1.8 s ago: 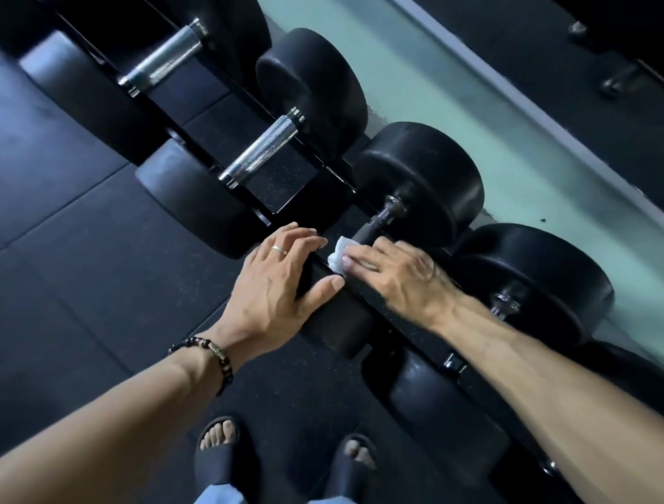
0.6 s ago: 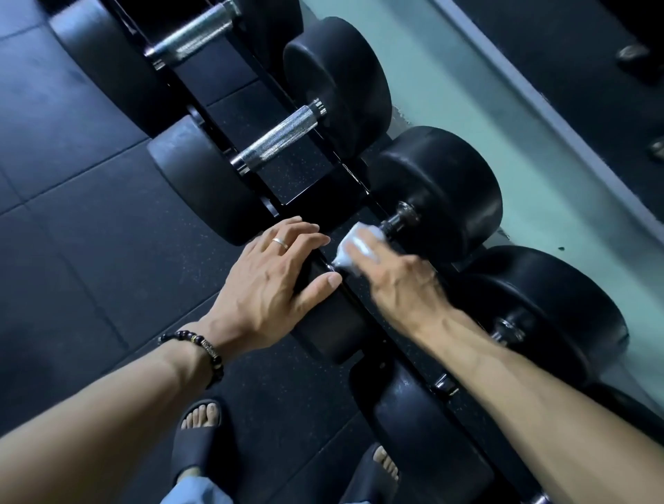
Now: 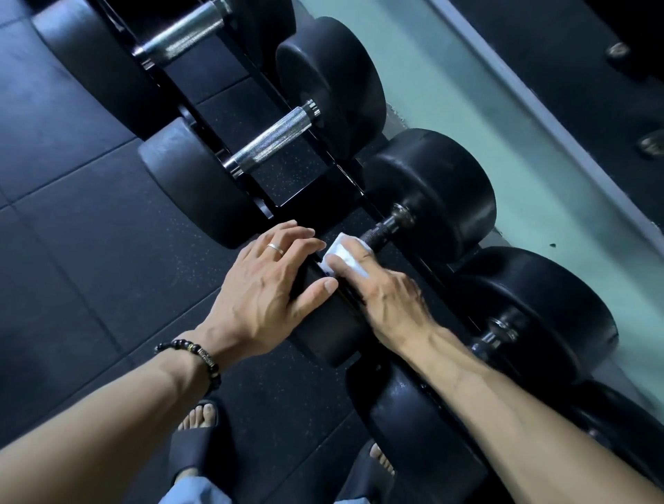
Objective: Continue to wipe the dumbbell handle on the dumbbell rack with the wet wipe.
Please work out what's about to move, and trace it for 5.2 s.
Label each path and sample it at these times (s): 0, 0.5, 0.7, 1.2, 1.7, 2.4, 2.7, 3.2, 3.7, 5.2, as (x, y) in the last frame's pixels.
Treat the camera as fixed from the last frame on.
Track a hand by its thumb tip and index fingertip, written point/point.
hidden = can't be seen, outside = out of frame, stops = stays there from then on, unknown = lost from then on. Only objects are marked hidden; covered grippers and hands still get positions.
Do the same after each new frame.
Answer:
white wet wipe: (345, 256) (376, 232) (341, 256) (380, 238) (359, 262) (362, 261) (355, 263) (358, 259) (386, 232) (362, 255)
right hand: (351, 283)/(324, 259) (389, 248)/(363, 219) (349, 283)/(326, 261) (381, 236)/(380, 229) (358, 249)/(358, 266) (356, 273)/(353, 255) (364, 262)/(353, 272) (357, 263)/(362, 283) (375, 232)/(373, 235) (358, 236)/(356, 253)

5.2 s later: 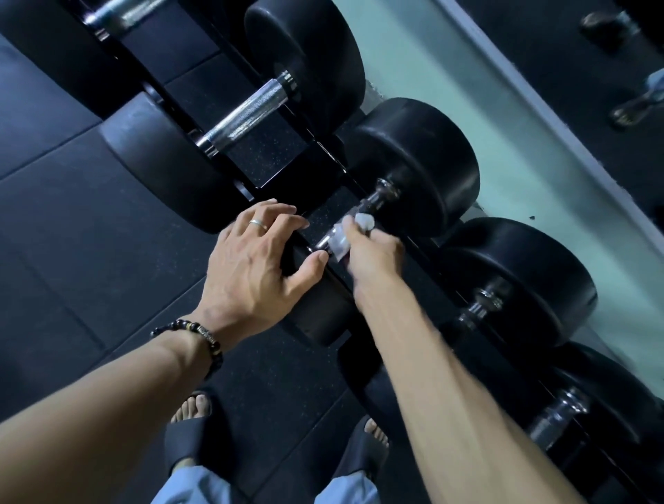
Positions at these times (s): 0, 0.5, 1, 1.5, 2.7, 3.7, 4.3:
white wet wipe: (348, 234) (378, 212) (339, 240) (354, 222) (348, 225) (339, 233) (371, 211)
left hand: (322, 249)/(303, 223) (321, 249)/(303, 227) (321, 250)/(301, 228) (320, 249)/(301, 230) (319, 249)/(302, 231) (341, 232)/(332, 220) (370, 248)/(362, 205)
right hand: (343, 214)/(342, 233) (370, 224)/(373, 207) (356, 251)/(333, 235) (369, 235)/(356, 216) (358, 240)/(338, 213) (363, 246)/(371, 237) (352, 268)/(335, 266)

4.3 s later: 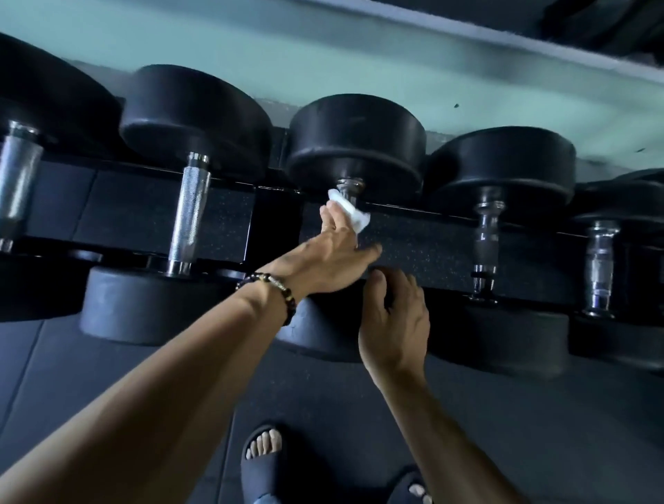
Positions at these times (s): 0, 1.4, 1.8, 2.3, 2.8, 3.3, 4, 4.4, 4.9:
white wet wipe: (350, 211) (348, 222) (339, 245) (340, 232) (344, 227) (340, 260) (338, 255) (337, 257) (327, 222)
left hand: (375, 242)/(337, 210) (351, 224)/(350, 230) (340, 252)/(345, 263) (348, 245)/(339, 255) (342, 235)/(340, 237) (335, 261)/(332, 265) (341, 268)/(336, 275) (337, 267)/(332, 276) (339, 228)/(342, 231)
right hand: (382, 274)/(361, 279) (382, 275)/(363, 296) (380, 276)/(362, 297) (381, 278)/(366, 301) (381, 278)/(366, 305) (382, 277)/(370, 299) (373, 274)/(362, 295) (346, 280)/(360, 283) (346, 278)/(361, 288)

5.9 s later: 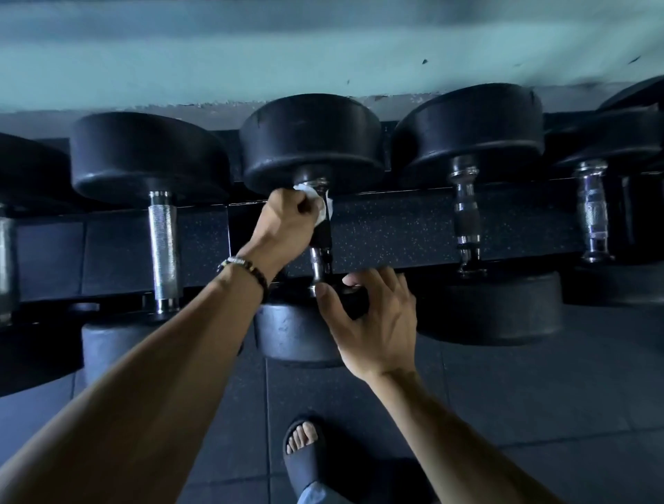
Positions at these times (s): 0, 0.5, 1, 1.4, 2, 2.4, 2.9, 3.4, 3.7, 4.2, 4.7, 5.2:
white wet wipe: (314, 203) (322, 226) (312, 255) (321, 243) (325, 216) (314, 214) (316, 230) (318, 239) (316, 254) (324, 250) (514, 243) (491, 197)
left hand: (312, 208)/(323, 221) (316, 224)/(322, 226) (312, 263)/(320, 262) (312, 258)/(324, 249) (316, 236)/(328, 227) (323, 217)/(316, 234) (328, 227)/(313, 246) (336, 234)/(321, 248) (327, 257)/(310, 271) (348, 235)/(340, 238) (509, 248)/(492, 268) (480, 253)/(446, 247)
right hand: (323, 283)/(344, 289) (321, 284)/(343, 292) (321, 286)/(343, 293) (321, 285)/(341, 294) (322, 286)/(344, 294) (323, 285)/(347, 292) (323, 285)/(346, 291) (322, 285)/(345, 293) (321, 283)/(343, 294) (325, 292)/(351, 242) (526, 226)/(529, 207) (509, 200)/(501, 188)

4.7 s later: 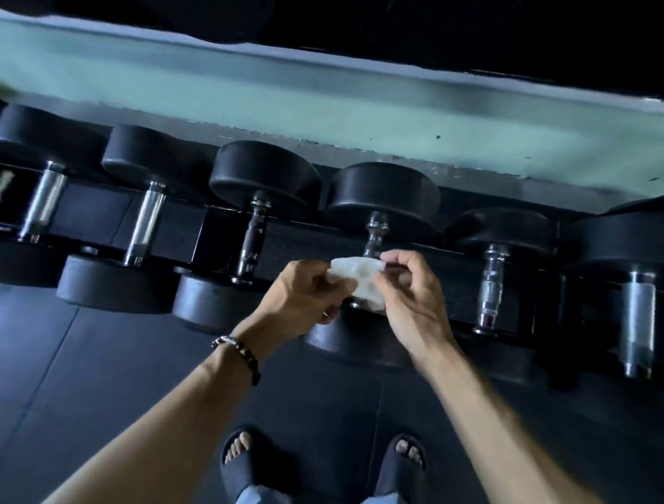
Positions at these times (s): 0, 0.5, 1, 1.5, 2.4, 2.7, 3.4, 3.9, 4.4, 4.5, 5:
white wet wipe: (359, 281) (384, 249) (366, 254) (359, 261) (359, 254) (360, 250) (362, 244) (355, 288) (360, 253) (367, 261) (373, 253)
left hand: (352, 283)/(341, 296) (343, 284)/(342, 279) (338, 282)/(339, 278) (339, 287)/(335, 284) (340, 292)/(341, 294) (340, 292)/(343, 298) stops
right hand: (371, 270)/(375, 256) (397, 255)/(392, 244) (405, 260)/(370, 252) (371, 275)/(357, 267) (381, 260)/(351, 260) (391, 254)/(358, 250) (387, 254)/(358, 248) (384, 286)/(349, 291) (397, 248)/(362, 245) (384, 261)/(369, 256) (373, 247)/(377, 250)

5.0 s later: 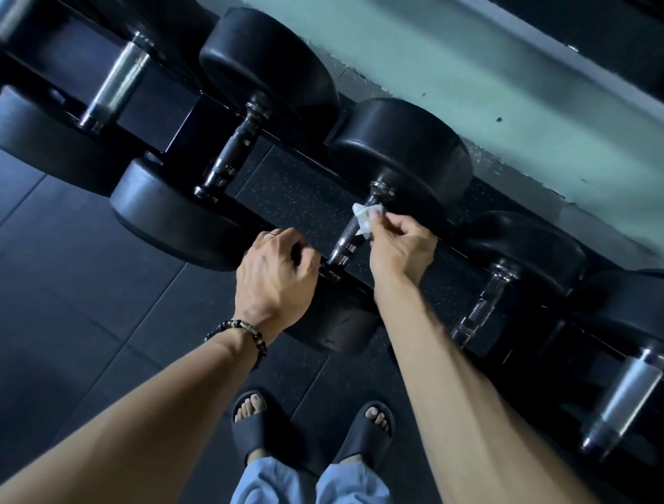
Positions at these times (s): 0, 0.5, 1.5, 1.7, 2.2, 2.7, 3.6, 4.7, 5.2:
white wet wipe: (366, 218) (340, 266) (354, 246) (339, 267) (367, 219) (359, 227) (361, 241) (365, 239) (337, 243)
right hand: (369, 211)/(372, 216) (339, 254)/(349, 268) (357, 229)/(365, 248) (333, 259)/(350, 274) (376, 206)/(376, 218) (369, 213)/(373, 224) (367, 242)/(355, 241) (377, 250)/(365, 231) (358, 244)/(348, 238)

